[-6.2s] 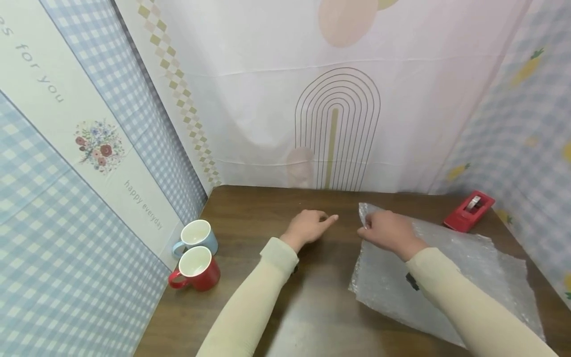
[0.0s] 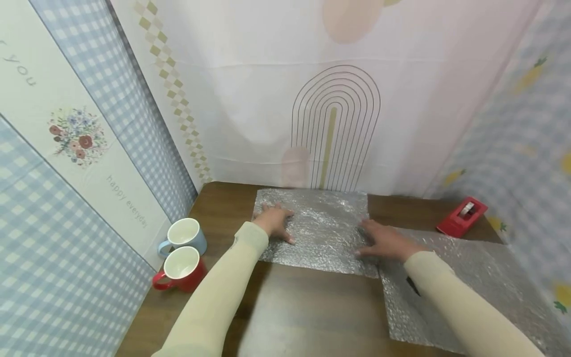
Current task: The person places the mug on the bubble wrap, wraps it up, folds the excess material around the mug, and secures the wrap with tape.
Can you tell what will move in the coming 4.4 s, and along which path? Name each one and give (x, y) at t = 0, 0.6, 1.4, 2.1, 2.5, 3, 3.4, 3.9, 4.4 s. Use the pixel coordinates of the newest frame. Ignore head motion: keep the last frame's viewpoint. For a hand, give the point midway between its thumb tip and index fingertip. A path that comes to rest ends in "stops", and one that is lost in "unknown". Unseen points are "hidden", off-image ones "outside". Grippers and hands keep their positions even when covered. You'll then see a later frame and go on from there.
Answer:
light blue mug: (186, 236) (186, 236) (186, 236) (196, 237) (196, 236) (220, 209) (282, 211) (312, 216) (312, 216)
left hand: (296, 227) (296, 227) (251, 207) (199, 228) (196, 229) (227, 200) (286, 199) (315, 207) (312, 211)

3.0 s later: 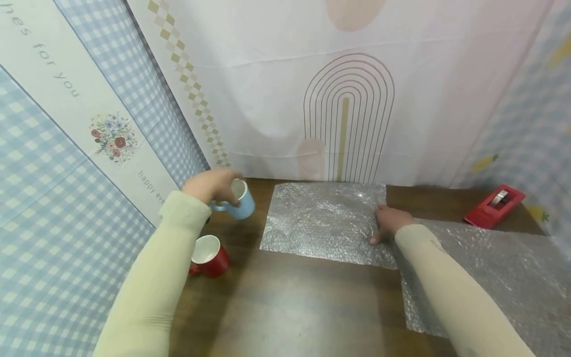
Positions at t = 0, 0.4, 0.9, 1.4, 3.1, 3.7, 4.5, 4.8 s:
light blue mug: (238, 199) (296, 200) (326, 205) (326, 206) (325, 205) (323, 208) stops
bubble wrap sheet: (327, 223) (327, 224) (335, 225) (332, 227) (339, 225) (334, 229) stops
left hand: (246, 192) (301, 191) (331, 198) (328, 202) (324, 203) (324, 194) (323, 201) (321, 201)
right hand: (376, 227) (376, 228) (376, 226) (376, 228) (370, 176) (330, 196) stops

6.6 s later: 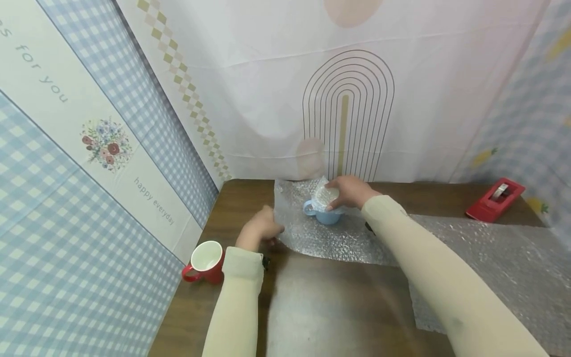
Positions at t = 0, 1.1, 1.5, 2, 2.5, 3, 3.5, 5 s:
bubble wrap sheet: (330, 228) (340, 220) (341, 221) (340, 221) (339, 221) (335, 218) (328, 212) (339, 216)
left hand: (276, 218) (325, 186) (324, 201) (321, 196) (318, 195) (284, 196) (279, 199) (325, 197)

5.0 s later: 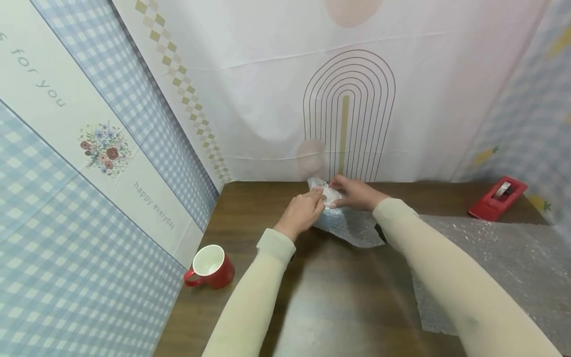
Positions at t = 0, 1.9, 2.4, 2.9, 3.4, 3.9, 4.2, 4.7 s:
bubble wrap sheet: (341, 216) (346, 209) (347, 208) (345, 203) (342, 209) (336, 213) stops
left hand: (326, 197) (327, 210) (330, 209) (334, 210) (341, 211) (332, 197) (335, 204) (334, 208)

